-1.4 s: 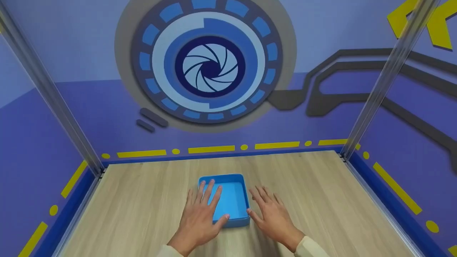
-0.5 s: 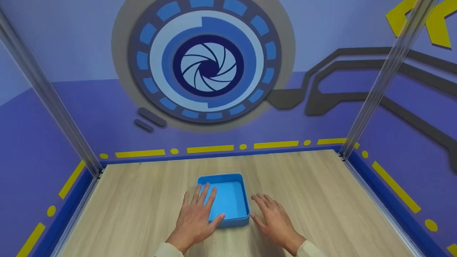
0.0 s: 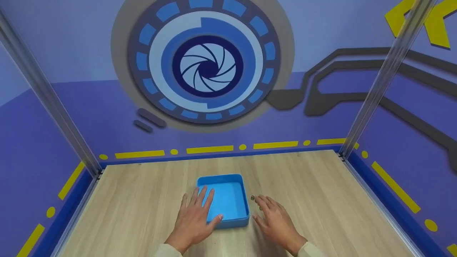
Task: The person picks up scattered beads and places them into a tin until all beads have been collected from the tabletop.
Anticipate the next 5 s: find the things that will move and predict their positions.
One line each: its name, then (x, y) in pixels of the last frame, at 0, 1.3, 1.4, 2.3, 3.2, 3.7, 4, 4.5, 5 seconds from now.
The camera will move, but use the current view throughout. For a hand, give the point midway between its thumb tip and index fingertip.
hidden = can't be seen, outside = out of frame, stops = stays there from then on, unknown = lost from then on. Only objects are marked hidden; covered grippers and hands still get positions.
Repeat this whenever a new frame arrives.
right hand: (256, 208) (267, 206) (268, 207) (272, 207) stops

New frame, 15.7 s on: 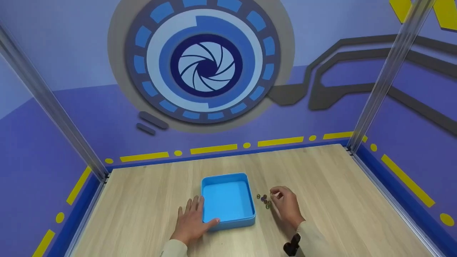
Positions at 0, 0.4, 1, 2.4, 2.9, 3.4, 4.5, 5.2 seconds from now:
small dark glass bead: (271, 194) (270, 194) (269, 193) (264, 192) (261, 193) (259, 194) (255, 194) (251, 194)
right hand: (273, 195) (272, 195) (270, 195) (266, 195) (264, 195) (262, 196) (257, 196) (254, 196)

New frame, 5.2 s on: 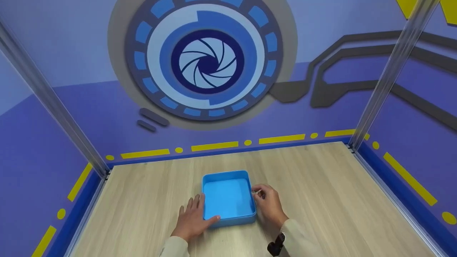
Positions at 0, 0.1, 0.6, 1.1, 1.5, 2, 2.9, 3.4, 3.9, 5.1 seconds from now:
small dark glass bead: (252, 191) (252, 191) (250, 192) (247, 192) (246, 192) (244, 193) (238, 193) (236, 193) (235, 193) (232, 194)
right hand: (255, 193) (254, 193) (253, 194) (249, 194) (248, 195) (246, 195) (240, 195) (238, 196) (236, 196) (234, 197)

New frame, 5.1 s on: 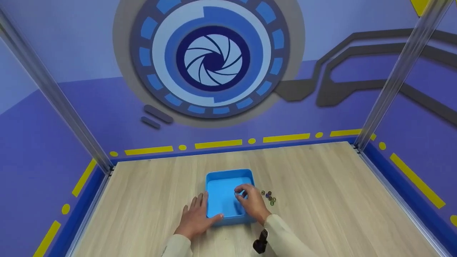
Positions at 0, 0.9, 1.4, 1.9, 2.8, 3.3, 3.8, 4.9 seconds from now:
small dark glass bead: (236, 193) (234, 194) (233, 193) (233, 194) (227, 201) stops

